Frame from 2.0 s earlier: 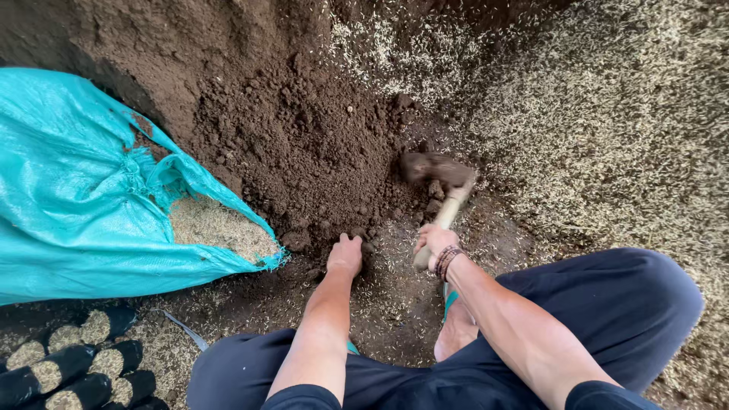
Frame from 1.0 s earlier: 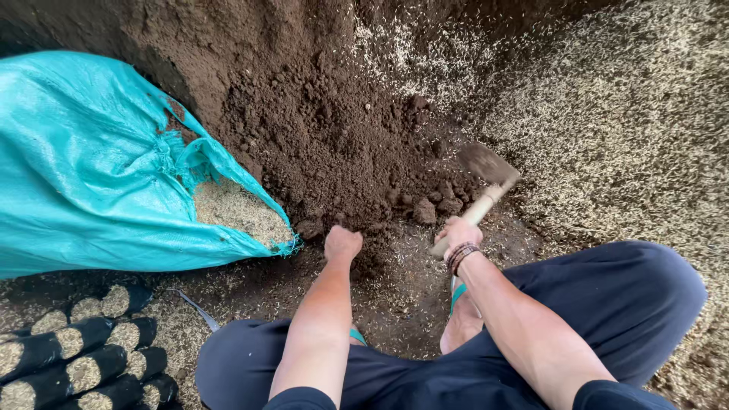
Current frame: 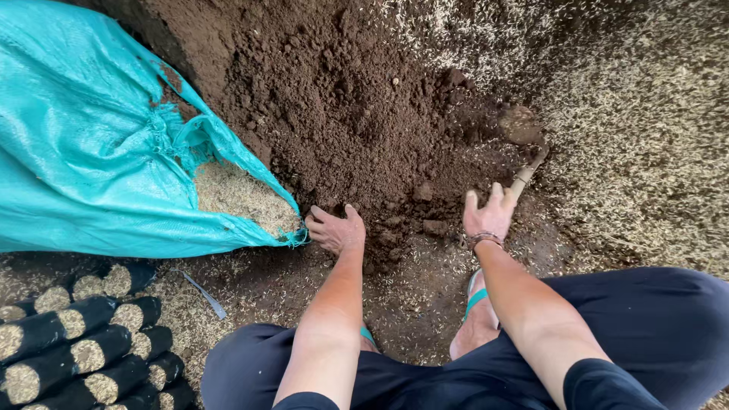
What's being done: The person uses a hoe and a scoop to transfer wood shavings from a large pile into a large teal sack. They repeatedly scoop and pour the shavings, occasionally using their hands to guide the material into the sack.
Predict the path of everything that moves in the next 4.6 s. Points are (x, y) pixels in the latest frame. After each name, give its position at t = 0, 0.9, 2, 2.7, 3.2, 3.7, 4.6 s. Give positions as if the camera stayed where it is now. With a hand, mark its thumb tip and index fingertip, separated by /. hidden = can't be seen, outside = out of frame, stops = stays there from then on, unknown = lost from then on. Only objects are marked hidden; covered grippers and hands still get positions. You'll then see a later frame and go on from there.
large teal woven sack: (116, 146) (116, 146) (116, 146) (25, 152) (44, 165) (16, 166) (16, 166)
left hand: (349, 207)/(310, 207) (334, 109)/(332, 116) (200, 181)/(166, 176) (139, 138)/(108, 129) (158, 162)/(134, 162) (180, 171)/(170, 186) (227, 155)/(247, 155)
right hand: (475, 193)/(508, 178) (368, 108)/(377, 77) (441, 181)/(448, 159) (421, 185)/(425, 163) (388, 188)/(387, 167) (350, 214)/(347, 193) (305, 172)/(289, 177)

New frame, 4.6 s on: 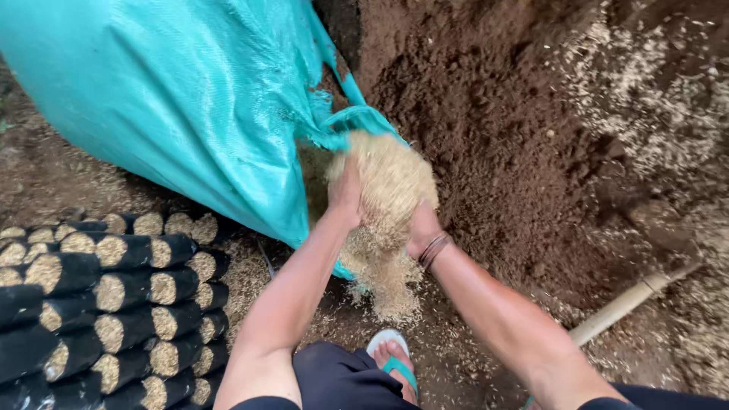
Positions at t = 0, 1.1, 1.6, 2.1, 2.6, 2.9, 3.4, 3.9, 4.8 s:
short wooden-handled hoe: (647, 285) (647, 285) (647, 285) (647, 285) (647, 285) (647, 285) (647, 285) (647, 285) (665, 229)
large teal woven sack: (194, 105) (194, 105) (194, 105) (194, 105) (194, 105) (194, 105) (210, 110) (203, 103) (236, 111)
left hand: (351, 150)/(363, 153) (291, 191)/(279, 198) (338, 194)/(356, 192) (375, 138)/(375, 142) (338, 198)/(306, 196) (359, 193)/(322, 185) (350, 243)/(345, 244) (295, 209)/(284, 203) (452, 220)/(406, 234)
right hand: (414, 190)/(393, 187) (287, 176)/(289, 146) (347, 208)/(357, 184) (420, 208)/(406, 192) (385, 258)/(379, 248) (444, 200)/(439, 186) (382, 326)/(367, 312) (421, 170)/(416, 159) (610, 245)/(621, 246)

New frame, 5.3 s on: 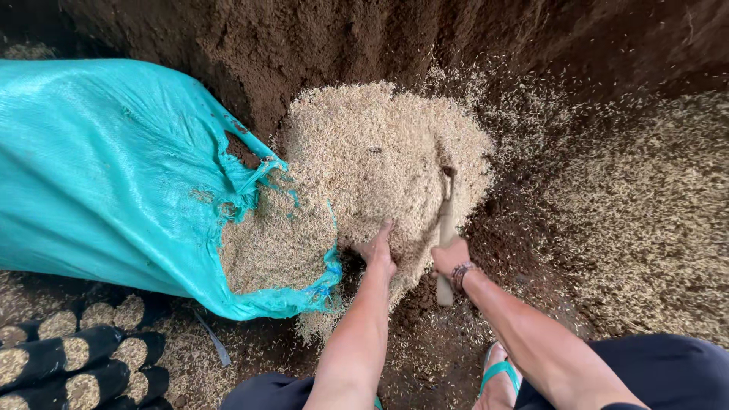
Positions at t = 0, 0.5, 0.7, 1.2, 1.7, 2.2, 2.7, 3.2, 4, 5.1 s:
short wooden-handled hoe: (448, 216) (496, 194) (476, 249) (446, 181) (434, 204) (445, 223) (469, 127) (463, 198) (472, 132) (485, 204)
left hand: (389, 218)/(353, 247) (378, 194)/(363, 210) (387, 238)/(358, 267) (376, 187)/(375, 208) (354, 224)/(347, 261) (370, 222)/(363, 242) (360, 182)/(360, 201) (357, 222)/(334, 254) (368, 178)/(366, 180) (359, 236)/(348, 259)
right hand: (434, 251)/(438, 249) (474, 227)/(481, 224) (451, 263)/(449, 264) (444, 218)/(453, 204) (452, 235)/(451, 229) (433, 251)/(436, 251) (455, 183)/(462, 177) (461, 232)/(465, 230) (453, 182)/(460, 170) (465, 245)/(472, 235)

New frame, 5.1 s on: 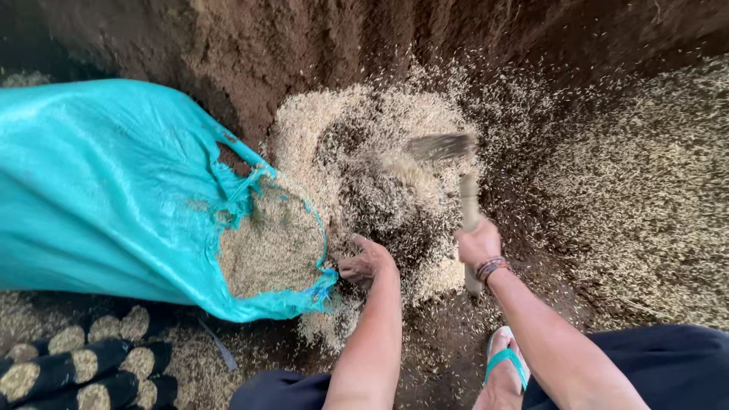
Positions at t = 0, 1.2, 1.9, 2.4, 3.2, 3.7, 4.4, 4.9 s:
short wooden-handled hoe: (467, 191) (452, 206) (440, 241) (351, 145) (393, 160) (370, 128) (438, 147) (464, 187)
left hand: (354, 236)/(346, 259) (364, 239)/(346, 269) (352, 217)/(368, 218) (339, 218)/(344, 251) (339, 225)/(351, 235) (344, 205)/(350, 220) (353, 182)/(342, 177) (362, 205)/(330, 218)
right hand: (458, 236)/(464, 226) (448, 247)/(452, 242) (432, 261)/(436, 251) (380, 167)/(373, 154) (411, 197)/(412, 196) (407, 175)/(406, 168) (469, 189)/(470, 186) (476, 224)/(480, 220)

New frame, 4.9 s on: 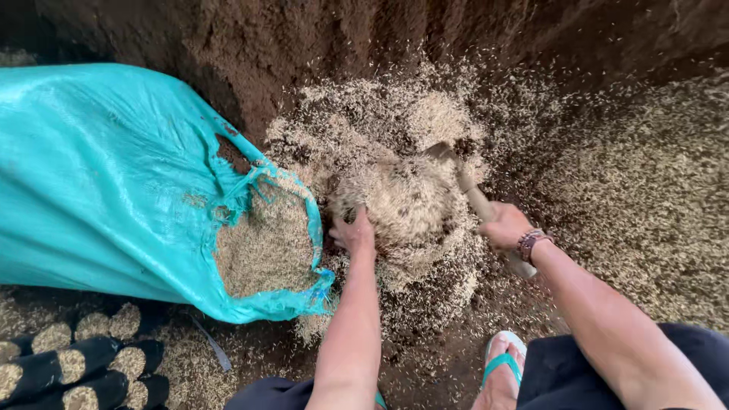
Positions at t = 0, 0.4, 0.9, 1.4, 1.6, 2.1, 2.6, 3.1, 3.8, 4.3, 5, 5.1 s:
short wooden-handled hoe: (468, 189) (469, 261) (469, 197) (431, 181) (379, 192) (386, 214) (512, 190) (423, 183) (234, 249) (278, 242) (399, 162) (391, 202)
left hand: (363, 204)/(330, 216) (376, 209)/(335, 229) (371, 206)/(350, 202) (363, 209)/(351, 224) (362, 220)/(347, 220) (356, 239)/(316, 235) (375, 248)/(325, 229) (351, 250)/(338, 248) (214, 274)/(183, 286) (267, 288)/(250, 294) (332, 229)/(320, 219) (342, 243)/(325, 240)
right hand: (478, 228)/(482, 223) (450, 276)/(450, 280) (452, 232)/(461, 221) (433, 239)/(440, 234) (413, 238)/(417, 232) (416, 259)/(418, 250) (470, 213)/(473, 217) (423, 237)/(433, 228) (279, 264)/(275, 252) (320, 254)/(310, 240) (446, 207)/(441, 195) (441, 228)/(439, 224)

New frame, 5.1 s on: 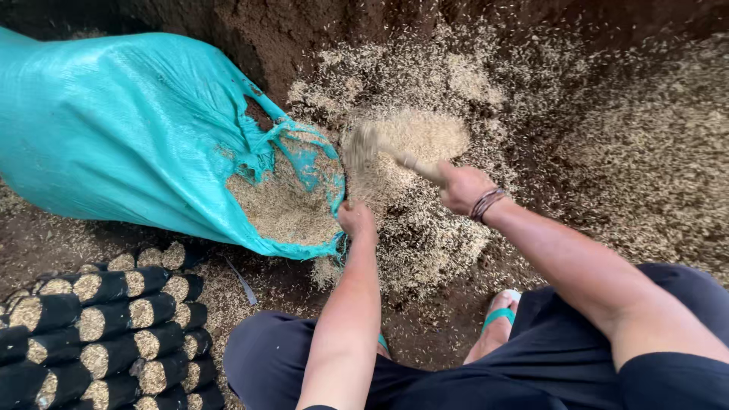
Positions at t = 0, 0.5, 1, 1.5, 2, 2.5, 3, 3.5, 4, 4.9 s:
short wooden-handled hoe: (401, 158) (524, 154) (452, 218) (473, 134) (527, 164) (456, 154) (480, 162) (458, 194) (440, 133) (489, 224)
left hand: (360, 203)/(345, 201) (372, 187)/(342, 216) (395, 177)/(367, 196) (404, 138)/(389, 140) (395, 157)/(349, 153) (393, 154)/(382, 152) (387, 158)/(351, 158) (394, 160)/(362, 161) (380, 138)/(382, 164) (394, 215)/(359, 232)
right hand: (448, 183)/(447, 180) (501, 201)/(511, 196) (437, 234)/(438, 236) (461, 177)/(467, 171) (492, 196)/(496, 194) (448, 189)/(454, 180) (482, 196)/(487, 190) (448, 217)/(453, 215) (443, 170)/(449, 160) (462, 231)/(460, 235)

